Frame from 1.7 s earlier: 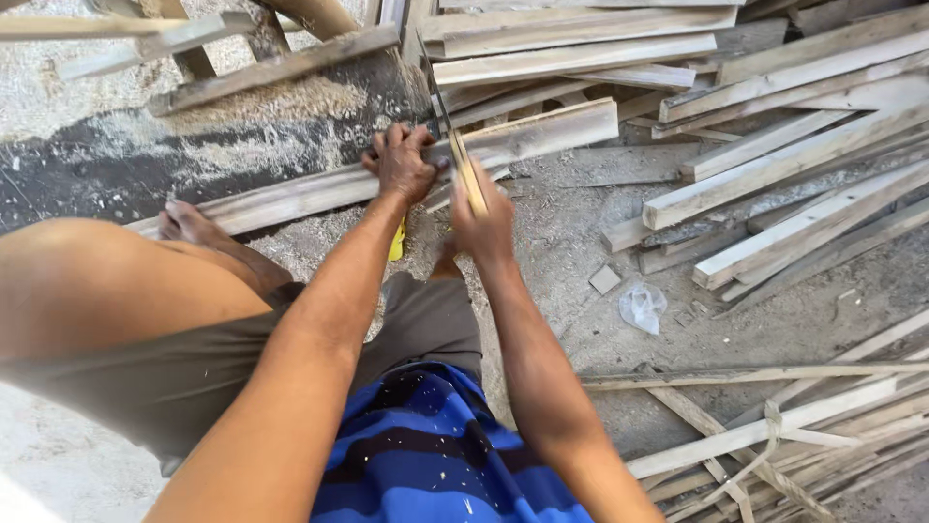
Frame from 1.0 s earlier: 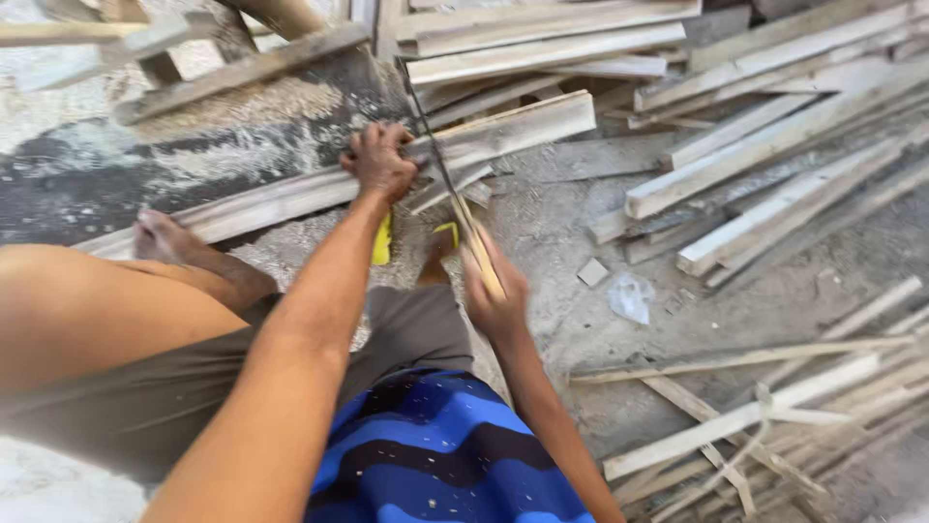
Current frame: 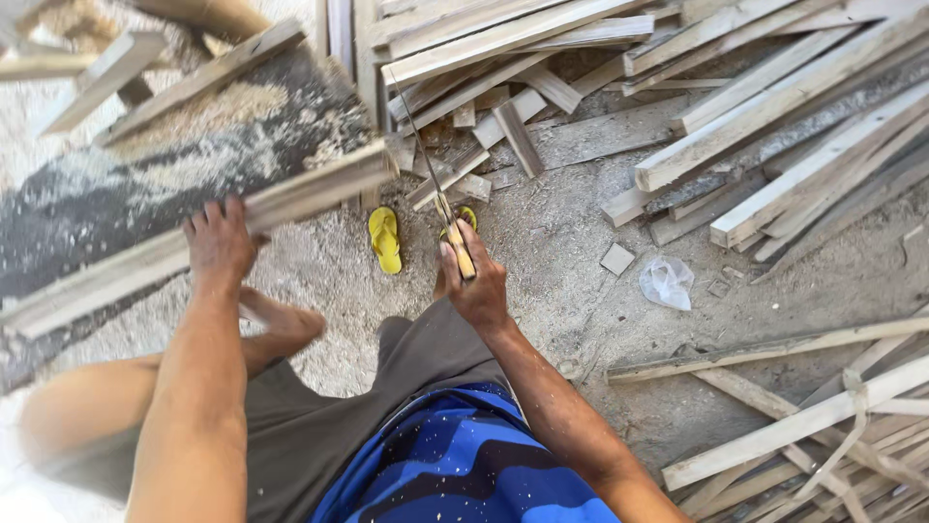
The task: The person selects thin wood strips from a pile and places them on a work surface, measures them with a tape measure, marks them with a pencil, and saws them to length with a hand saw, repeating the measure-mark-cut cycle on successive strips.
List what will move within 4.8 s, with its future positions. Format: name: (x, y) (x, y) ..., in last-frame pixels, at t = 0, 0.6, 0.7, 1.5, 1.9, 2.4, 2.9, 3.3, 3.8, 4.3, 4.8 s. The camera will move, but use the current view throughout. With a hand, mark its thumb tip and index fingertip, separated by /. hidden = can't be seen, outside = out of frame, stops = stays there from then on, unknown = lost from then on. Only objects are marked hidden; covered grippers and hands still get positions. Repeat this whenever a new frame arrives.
hand saw with wooden handle: (440, 196) (688, 218) (726, 225) (650, 198) (562, 181) (285, 189) (183, 213) (121, 232) (95, 167) (46, 100) outside
short pale wood strip: (203, 237) (513, 207) (535, 184) (528, 82) stops
left hand: (271, 239)/(236, 202) (535, 221)/(538, 181) (556, 200)/(561, 162) (431, 224)/(419, 200) (459, 173)/(462, 200) (360, 226)/(371, 233) (270, 284)/(275, 270) (224, 255)/(224, 248) (171, 207)/(180, 207) (76, 153)/(85, 145) outside/(36, 121)
right hand: (447, 249)/(463, 220) (642, 304)/(677, 289) (668, 324)/(708, 310) (624, 288)/(655, 268) (555, 263)/(588, 230) (397, 313)/(379, 253) (316, 323)/(285, 258) (262, 294)/(243, 247) (80, 143)/(86, 133) outside/(11, 23) outside

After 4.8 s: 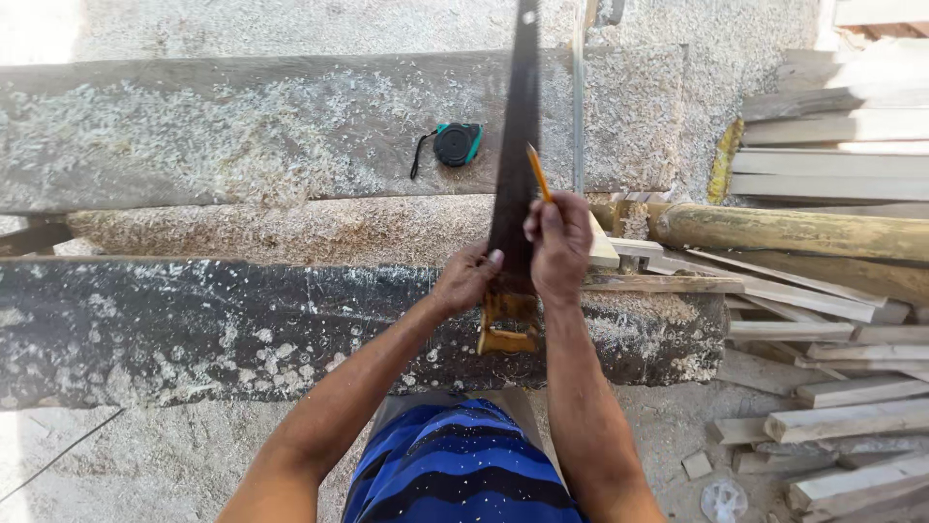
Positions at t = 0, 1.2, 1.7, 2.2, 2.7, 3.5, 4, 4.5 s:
hand saw with wooden handle: (515, 189) outside outside outside (616, 436) (538, 202) (542, 203) (579, 222)
yellow pencil: (540, 177) hidden outside outside (652, 417) (608, 149) stops
left hand: (500, 252)/(510, 246) outside outside outside/(614, 505) (555, 387)/(545, 371) (500, 179)/(495, 164) (505, 150)/(488, 140) (631, 404)/(634, 395)
right hand: (550, 209)/(548, 201) outside outside outside (662, 443)/(662, 441) (631, 280)/(629, 275) (609, 391)/(609, 385) (646, 453)/(660, 420)

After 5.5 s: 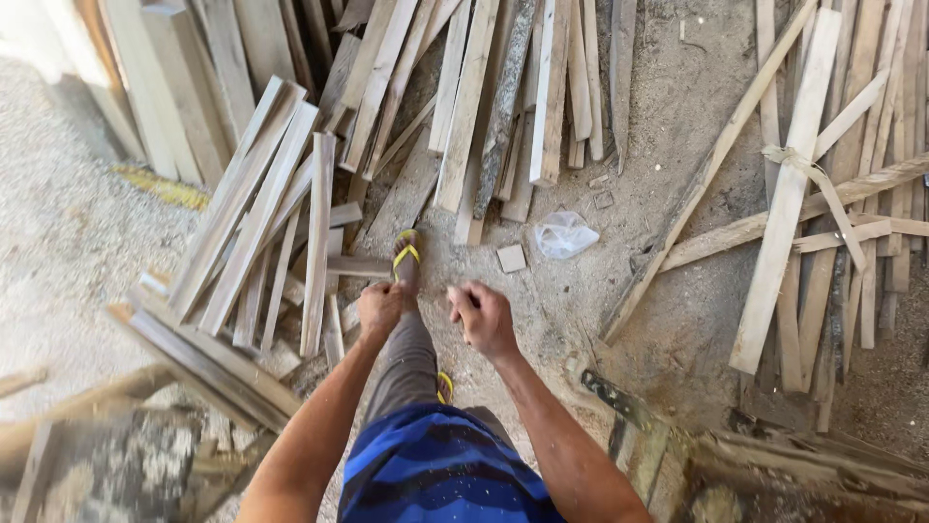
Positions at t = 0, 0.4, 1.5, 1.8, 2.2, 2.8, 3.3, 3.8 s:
long knotted wood strip: (472, 80) (472, 80) (475, 67) (482, 121) (417, 234) outside outside outside
left hand: (402, 278)/(400, 287) (398, 171)/(386, 166) (468, 201)/(471, 200) (451, 188)/(447, 202) (426, 256)/(396, 226) outside outside outside
right hand: (455, 291)/(449, 296) (404, 200)/(410, 193) (477, 115)/(464, 131) (455, 202)/(462, 200) (410, 332)/(414, 336) (332, 421)/(290, 421) outside (249, 481)/(231, 469)

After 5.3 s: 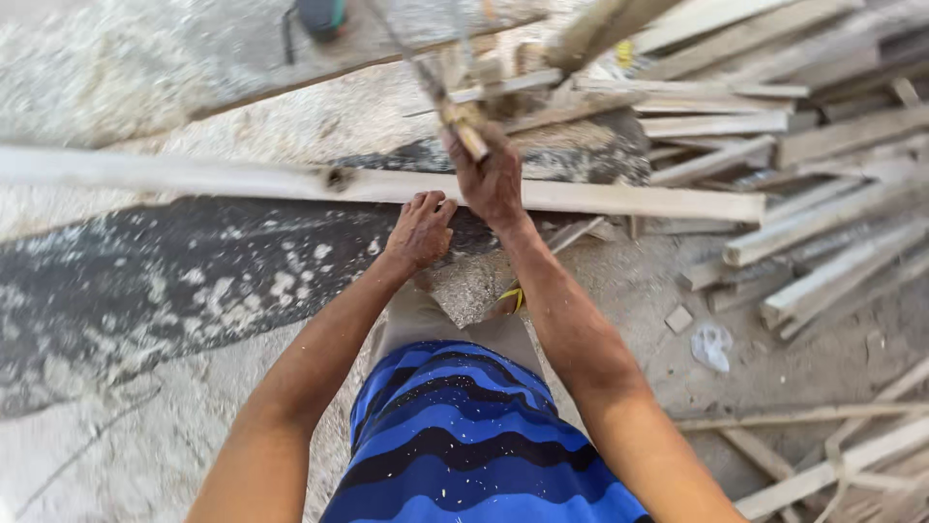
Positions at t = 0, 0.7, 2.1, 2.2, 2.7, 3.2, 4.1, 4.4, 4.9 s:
hand saw with wooden handle: (433, 87) (749, 283) (778, 207) (768, 202) (743, 189) (734, 209) (716, 194) (740, 234) (729, 253)
long knotted wood strip: (399, 187) (508, 184) (508, 189) (513, 188) (519, 193) (542, 195) (529, 194) (523, 192) (522, 192)
left hand: (446, 234)/(453, 203) (566, 284)/(573, 265) (611, 209)/(616, 176) (630, 207)/(614, 179) (653, 191)/(618, 200) (670, 190)/(631, 194) (659, 184)/(623, 198) stops
right hand: (453, 141)/(459, 139) (762, 399)/(740, 377) (755, 277)/(751, 257) (747, 273)/(743, 253) (726, 269)/(722, 251) (713, 285)/(716, 265) (695, 251)/(702, 230) (713, 311)/(724, 289) (698, 327)/(718, 303)

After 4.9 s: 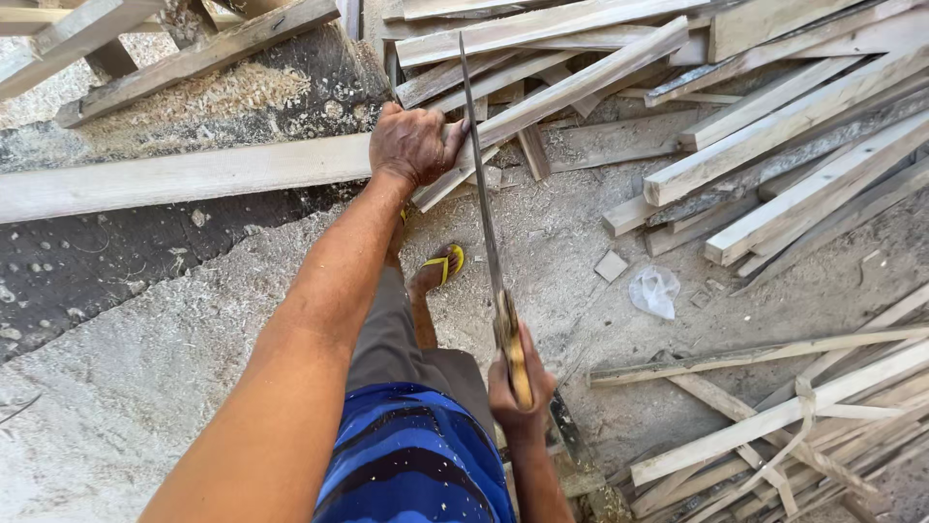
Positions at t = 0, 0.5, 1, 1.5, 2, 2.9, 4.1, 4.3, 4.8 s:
hand saw with wooden handle: (491, 240) (494, 258) (490, 259) (491, 255) (489, 246) (472, 134) (492, 265) (465, 104) (471, 136)
long knotted wood strip: (225, 171) (225, 172) (225, 173) (218, 174) (217, 175) (220, 179) (184, 183) (186, 183) (197, 180)
right hand: (499, 331)/(519, 298) (505, 351)/(522, 318) (505, 359)/(524, 320) (505, 352)/(522, 309) (505, 349)/(522, 303) (477, 229)/(490, 194) (509, 357)/(527, 312) (473, 195)/(481, 164) (480, 218)/(486, 191)

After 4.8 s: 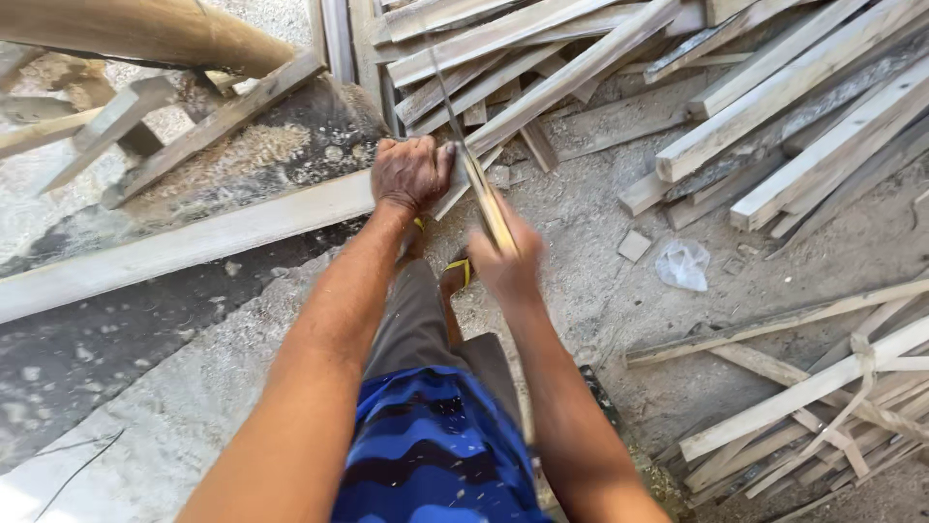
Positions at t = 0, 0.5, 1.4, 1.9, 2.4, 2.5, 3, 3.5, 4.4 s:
hand saw with wooden handle: (464, 153) (475, 182) (503, 269) (507, 283) (502, 284) (491, 237) (493, 255) (514, 330) (242, 299)
long knotted wood strip: (225, 230) (227, 233) (236, 232) (242, 231) (246, 232) (246, 228) (241, 230) (252, 225) (44, 290)
left hand: (449, 143)/(427, 163) (449, 145)/(428, 167) (453, 140)/(430, 161) (450, 142)/(427, 160) (451, 140)/(426, 163) (451, 140)/(426, 163) (449, 137)/(425, 159) (447, 133)/(425, 156) (282, 290)/(286, 282)
right hand: (484, 229)/(486, 202) (498, 266)/(503, 228) (525, 349)/(536, 308) (529, 367)/(541, 318) (527, 370)/(538, 321) (511, 321)/(524, 278) (519, 346)/(532, 304) (537, 404)/(552, 362) (392, 378)/(338, 358)

